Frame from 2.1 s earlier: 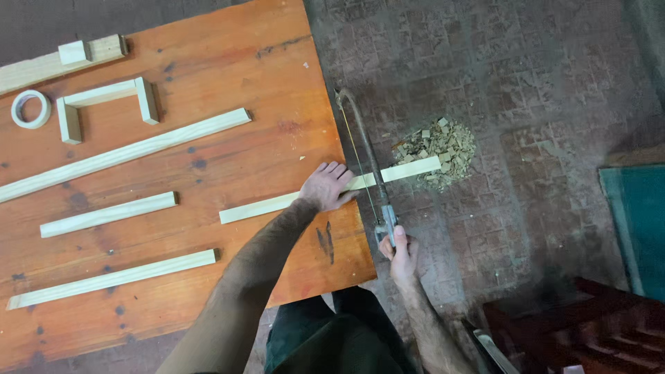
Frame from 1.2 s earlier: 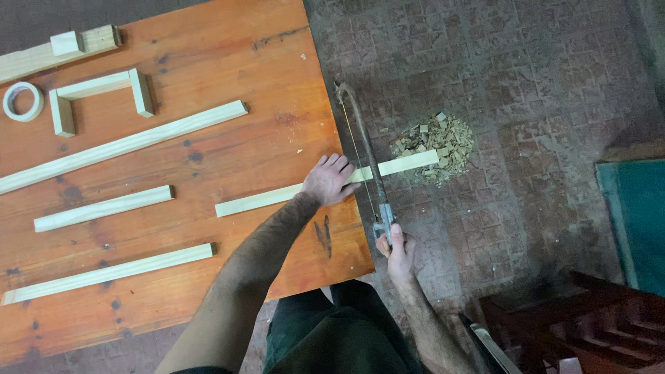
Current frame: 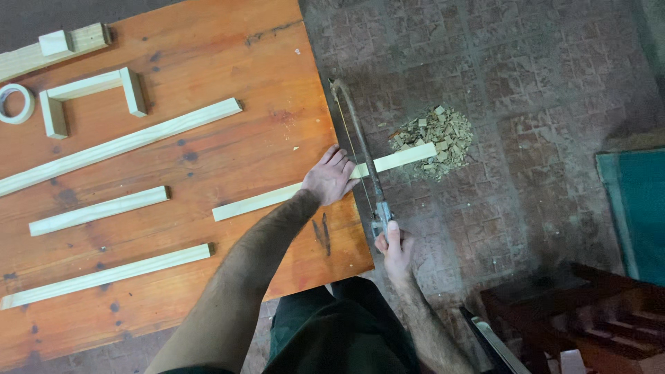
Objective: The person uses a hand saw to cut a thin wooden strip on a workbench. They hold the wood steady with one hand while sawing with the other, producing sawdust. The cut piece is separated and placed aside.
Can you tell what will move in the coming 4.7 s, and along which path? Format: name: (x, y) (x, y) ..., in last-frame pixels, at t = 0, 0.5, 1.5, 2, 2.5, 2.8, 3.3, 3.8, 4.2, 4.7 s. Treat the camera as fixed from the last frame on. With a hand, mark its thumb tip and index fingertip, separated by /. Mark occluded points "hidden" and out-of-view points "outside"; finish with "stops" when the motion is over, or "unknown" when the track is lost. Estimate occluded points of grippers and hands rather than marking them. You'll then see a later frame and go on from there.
metal hacksaw: (369, 161) (370, 172) (361, 134) (361, 130) (358, 127) (361, 129) (361, 131) (364, 139) (365, 148) (370, 160)
right hand: (394, 222)/(390, 239) (397, 229)/(390, 262) (390, 193)/(379, 221) (389, 193)/(377, 218) (386, 188)/(375, 215) (387, 194)/(376, 218) (389, 196)/(376, 223) (392, 205)/(379, 227) (392, 217)/(380, 242) (395, 228)/(382, 253)

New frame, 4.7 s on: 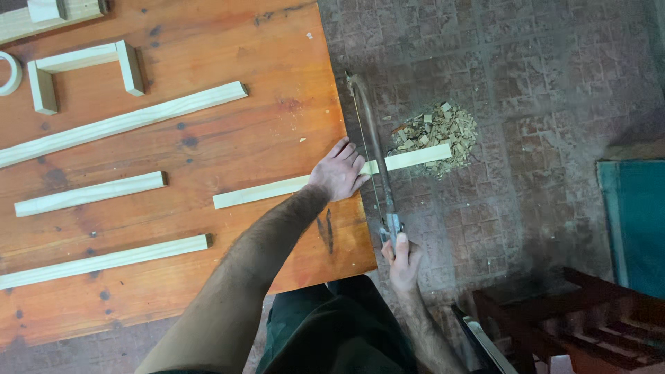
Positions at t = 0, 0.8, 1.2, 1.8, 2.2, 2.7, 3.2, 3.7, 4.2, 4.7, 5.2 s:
metal hacksaw: (380, 160) (378, 143) (376, 133) (385, 163) (385, 156) (379, 129) (387, 162) (380, 130) (382, 144) (387, 165) (389, 165)
right hand: (402, 233)/(386, 257) (403, 204)/(389, 235) (402, 196)/(387, 225) (411, 230)/(397, 262) (410, 224)/(396, 256) (401, 193)/(389, 227) (412, 232)/(399, 261) (402, 192)/(388, 222) (406, 209)/(398, 231) (414, 235)/(404, 269) (417, 231)/(411, 248)

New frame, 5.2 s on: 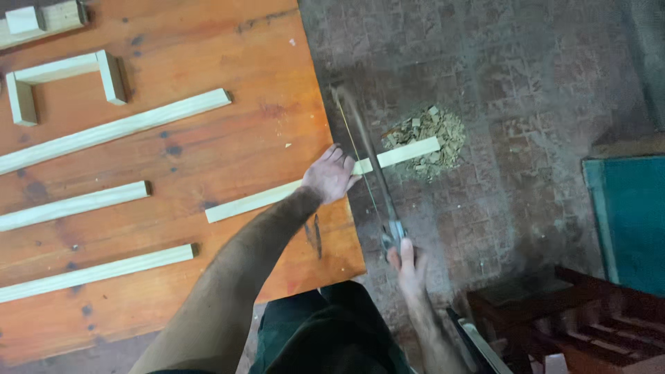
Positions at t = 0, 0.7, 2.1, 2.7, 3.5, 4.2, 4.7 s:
metal hacksaw: (376, 169) (374, 153) (422, 136) (397, 148) (362, 158) (365, 181) (368, 179)
thin pale wooden strip: (359, 167) (360, 168) (351, 171) (352, 186) (351, 193) stops
left hand: (359, 180)/(347, 167) (359, 181)/(346, 168) (340, 177)/(342, 173) (348, 196)/(340, 180) (352, 203)/(341, 189) (356, 204)/(346, 187) (357, 202)/(347, 184)
right hand: (406, 235)/(401, 252) (398, 219)/(386, 251) (444, 229)/(424, 255) (421, 229)/(406, 256) (388, 226)/(375, 248) (390, 252)/(379, 281) (395, 244)/(386, 275)

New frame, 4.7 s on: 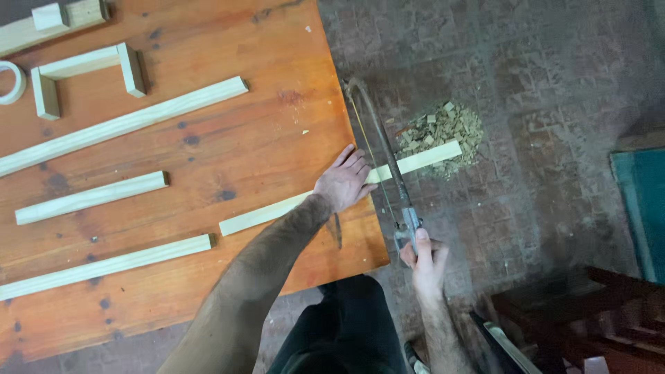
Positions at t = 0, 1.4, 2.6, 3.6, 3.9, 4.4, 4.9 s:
metal hacksaw: (391, 159) (400, 177) (401, 182) (402, 156) (402, 172) (405, 178) (403, 178)
right hand: (422, 226)/(413, 260) (430, 245)/(420, 276) (431, 255)/(422, 271) (420, 218)/(405, 248) (429, 246)/(421, 279) (428, 244)/(415, 281) (425, 247)/(414, 280)

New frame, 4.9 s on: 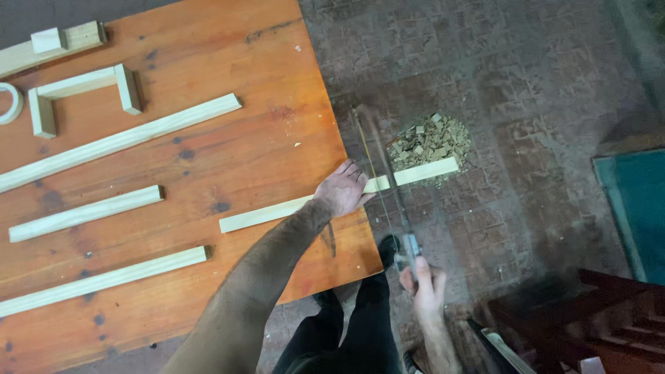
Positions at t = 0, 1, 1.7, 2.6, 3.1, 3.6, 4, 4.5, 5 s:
metal hacksaw: (393, 187) (395, 188) (396, 192) (393, 170) (395, 171) (404, 182) (401, 185) (399, 204) (394, 210)
thin pale wooden strip: (372, 185) (373, 182) (373, 182) (376, 181) (377, 183) (377, 181) (374, 177) (369, 197) (367, 201)
left hand: (373, 196)/(359, 183) (375, 193)/(361, 182) (374, 194)/(362, 180) (377, 192)/(360, 183) (377, 194)/(363, 184) (379, 191)/(362, 183) (377, 187)/(361, 179) (373, 208)/(362, 190) (366, 214)/(357, 196)
right hand: (417, 253)/(408, 287) (425, 260)/(429, 269) (427, 263)/(422, 284) (422, 234)/(415, 269) (424, 239)/(423, 254) (438, 254)/(433, 294) (416, 264)/(413, 273) (421, 271)/(417, 293) (412, 272)/(409, 300)

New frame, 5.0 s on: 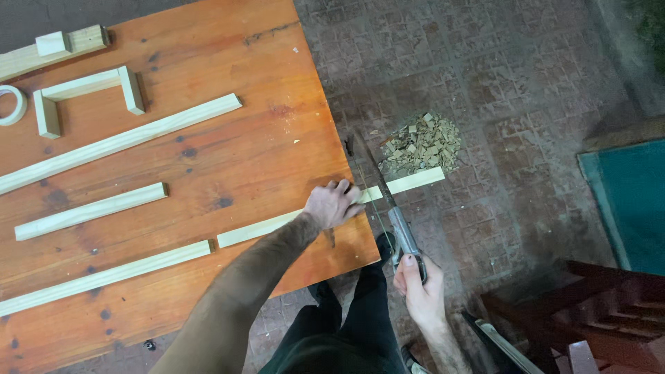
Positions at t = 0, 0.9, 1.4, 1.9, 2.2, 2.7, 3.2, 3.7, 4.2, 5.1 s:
metal hacksaw: (390, 199) (391, 201) (375, 177) (369, 171) (375, 177) (383, 189) (374, 169) (377, 176) (375, 178) (381, 181)
right hand: (407, 256)/(405, 282) (411, 250)/(405, 291) (390, 209)/(387, 240) (384, 197)/(377, 236) (399, 205)/(388, 240) (406, 219)/(395, 260) (392, 188)/(384, 219) (395, 202)/(388, 233) (390, 202)/(385, 236) (397, 205)/(390, 239)

